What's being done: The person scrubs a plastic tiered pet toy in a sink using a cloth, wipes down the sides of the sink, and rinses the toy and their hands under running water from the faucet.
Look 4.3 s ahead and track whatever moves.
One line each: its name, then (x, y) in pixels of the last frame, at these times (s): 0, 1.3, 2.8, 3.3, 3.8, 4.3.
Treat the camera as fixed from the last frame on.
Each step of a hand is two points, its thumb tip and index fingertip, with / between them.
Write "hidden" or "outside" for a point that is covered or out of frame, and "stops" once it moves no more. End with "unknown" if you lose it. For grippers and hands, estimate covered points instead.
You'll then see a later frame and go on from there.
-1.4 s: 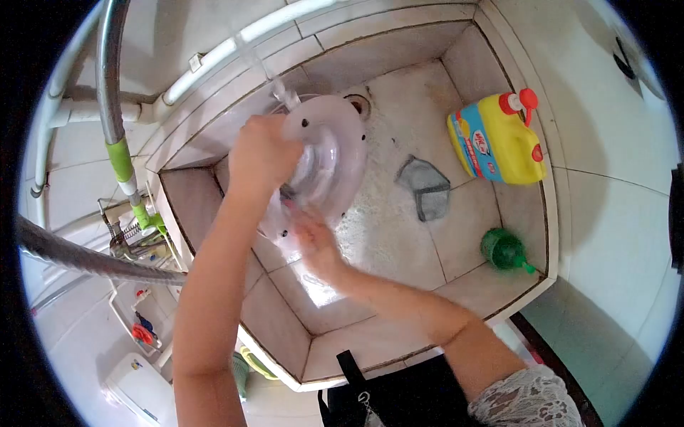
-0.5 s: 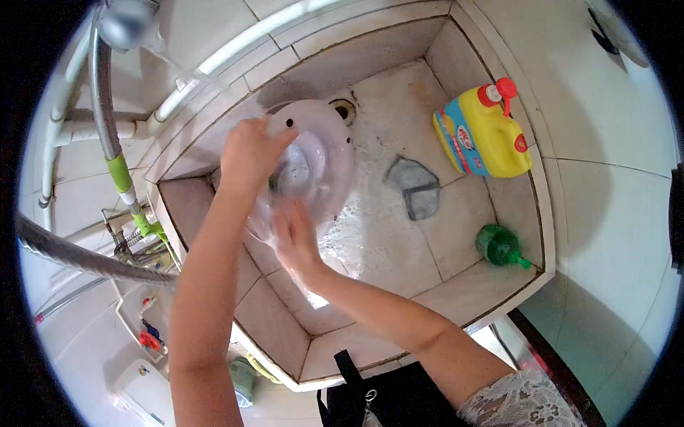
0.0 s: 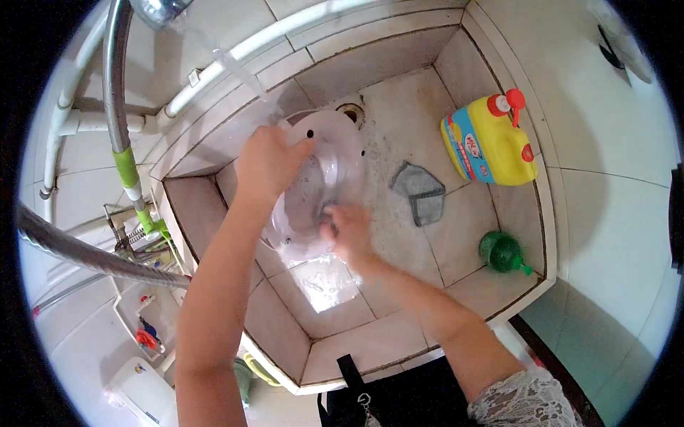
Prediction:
pink plastic tiered pet toy: (314, 184) (326, 162) (295, 183) (328, 193) (324, 203) (318, 199)
grey mesh scrubbing cloth: (326, 216) hidden (344, 195) (356, 264) (357, 281) (381, 238)
left hand: (310, 141)/(288, 142) (274, 202)/(258, 194) (260, 218)/(280, 192) (300, 236)/(312, 213) (293, 241)/(313, 220) (261, 228)/(288, 203)
right hand: (326, 221)/(329, 207) (245, 193)/(261, 183) (359, 208)/(360, 178) (371, 284)/(352, 269) (376, 288)/(365, 267) (401, 258)/(387, 244)

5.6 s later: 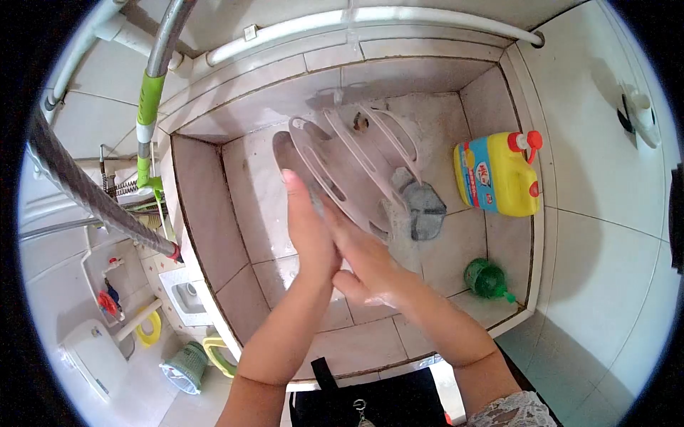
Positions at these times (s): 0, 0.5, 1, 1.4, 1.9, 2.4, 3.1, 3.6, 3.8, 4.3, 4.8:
pink plastic tiered pet toy: (351, 176) (364, 176) (374, 200) (391, 190) (366, 208) (382, 209) (362, 237) (375, 235) (370, 235) (354, 236) (309, 243)
grey mesh scrubbing cloth: (317, 203) (309, 169) (349, 260) (320, 148) (333, 233) (310, 162) (291, 226) (310, 199) (307, 203) (302, 229) (321, 302)
left hand: (287, 177)/(313, 166) (302, 196)/(321, 183) (314, 183)/(335, 180) (362, 221)/(337, 197) (313, 232)/(322, 218) (356, 264)/(342, 243) (313, 253)/(318, 237) (334, 273)/(325, 252) (317, 265)/(307, 238) (322, 268)/(305, 241) (251, 253)/(250, 227)
right hand: (337, 272)/(326, 203) (310, 248)/(325, 175) (345, 317)/(356, 241) (336, 146)/(335, 145) (321, 318)/(336, 252) (295, 179)/(322, 160) (283, 268)/(305, 222) (273, 212)/(315, 186) (277, 240)/(312, 201) (296, 280)/(311, 235) (339, 323)/(332, 302)

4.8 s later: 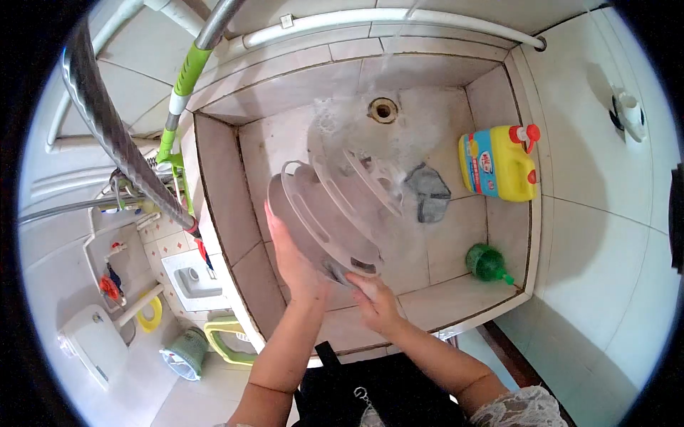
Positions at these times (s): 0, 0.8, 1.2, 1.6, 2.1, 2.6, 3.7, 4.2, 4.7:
pink plastic tiered pet toy: (333, 213) (353, 216) (328, 222) (337, 216) (322, 221) (344, 230) (339, 223) (346, 161) (348, 164)
grey mesh scrubbing cloth: (338, 273) (322, 193) (344, 266) (269, 199) (290, 190) (310, 182) (341, 178) (392, 222) (396, 177)
left hand: (280, 221)/(276, 199) (313, 243)/(294, 218) (270, 230)/(270, 207) (263, 231)/(275, 210) (271, 224)/(281, 222) (293, 222)/(295, 212) (290, 211)/(288, 196) (302, 191)/(302, 186) (321, 160)/(323, 158)
right hand: (354, 294)/(348, 273) (310, 249)/(331, 203) (337, 303)/(345, 262) (258, 262)/(270, 206) (371, 228)/(367, 219) (326, 187)/(322, 187) (347, 183)/(342, 169) (399, 202)/(391, 198) (394, 182)/(398, 170)

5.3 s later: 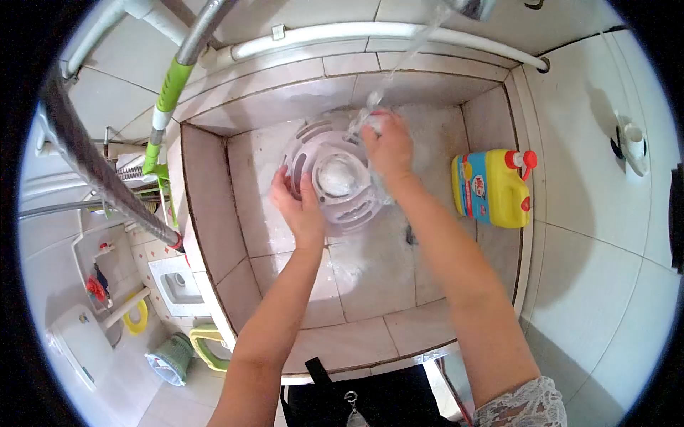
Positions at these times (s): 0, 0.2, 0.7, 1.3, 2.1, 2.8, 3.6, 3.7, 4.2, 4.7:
pink plastic tiered pet toy: (336, 177) (336, 173) (337, 172) (344, 179) (363, 202) (357, 198) (318, 157) (318, 158) (318, 158) (323, 163)
grey mesh scrubbing cloth: (372, 144) (367, 157) (431, 217) stops
left hand: (312, 176)/(296, 168) (351, 195)/(327, 159) (356, 185)/(345, 154) (362, 175)/(360, 144) (351, 220)/(342, 191) (353, 204)/(361, 188) (254, 265)/(260, 218) (255, 273)/(258, 229) (257, 303)/(254, 266) (263, 286)/(264, 255)
right hand: (366, 128)/(377, 115) (347, 150)/(353, 133) (421, 143)/(439, 111) (451, 51)/(432, 29) (391, 201)/(388, 203) (391, 186)/(375, 184) (389, 156)/(363, 146) (396, 155)/(370, 149) (428, 103)/(398, 107) (403, 98)/(359, 109)

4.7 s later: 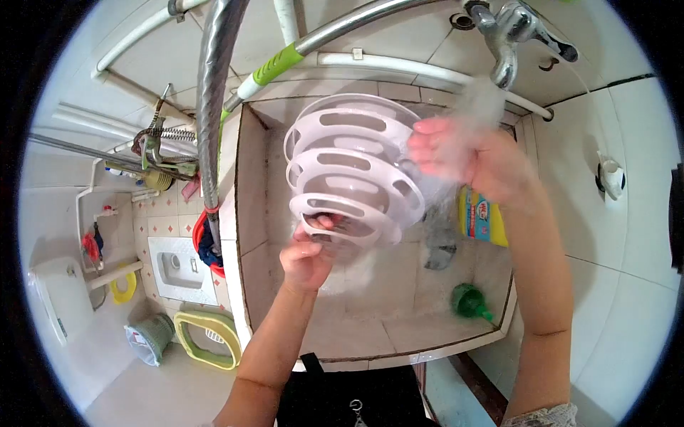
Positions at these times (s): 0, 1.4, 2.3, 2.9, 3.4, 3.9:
pink plastic tiered pet toy: (355, 171) (362, 200) (362, 200) (362, 200) (362, 200) (334, 235)
grey mesh scrubbing cloth: (438, 226) (438, 226) (438, 226) (438, 226) (430, 225) (408, 198)
left hand: (312, 248)/(320, 222) (312, 213)/(329, 205) (424, 174)/(417, 169) (424, 134)/(428, 137) (425, 209)/(422, 187) (358, 276)/(370, 247)
right hand: (453, 125)/(422, 126) (422, 150)/(412, 153) (429, 240)/(428, 207) (446, 190)/(405, 179) (430, 239)/(437, 228) (417, 192)/(407, 198)

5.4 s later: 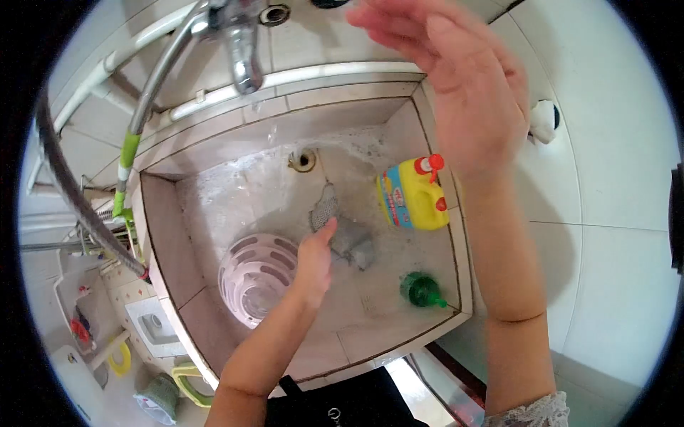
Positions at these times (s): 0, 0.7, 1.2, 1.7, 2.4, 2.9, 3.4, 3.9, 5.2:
pink plastic tiered pet toy: (260, 278) (260, 278) (260, 278) (260, 278) (256, 275) (253, 262) (253, 259) (259, 260) (252, 250)
grey mesh scrubbing cloth: (325, 211) (414, 188) (404, 197) (335, 247) (235, 278) (252, 266) (235, 256) (256, 225) (246, 220)
left hand: (332, 219)/(339, 216) (389, 180)/(413, 173) (379, 194)/(401, 184) (327, 266)/(335, 254) (265, 306)/(237, 288) (265, 280)/(238, 259) (264, 277)/(237, 265) (274, 282)/(240, 261) (264, 266)/(236, 255)
right hand: (420, 30)/(374, 23) (422, 126)/(419, 127) (421, 123)/(421, 122) (360, 241)/(337, 236) (243, 296)/(239, 273) (252, 289)/(247, 269) (243, 272)/(240, 250) (255, 232)/(260, 221) (233, 218)/(234, 209)

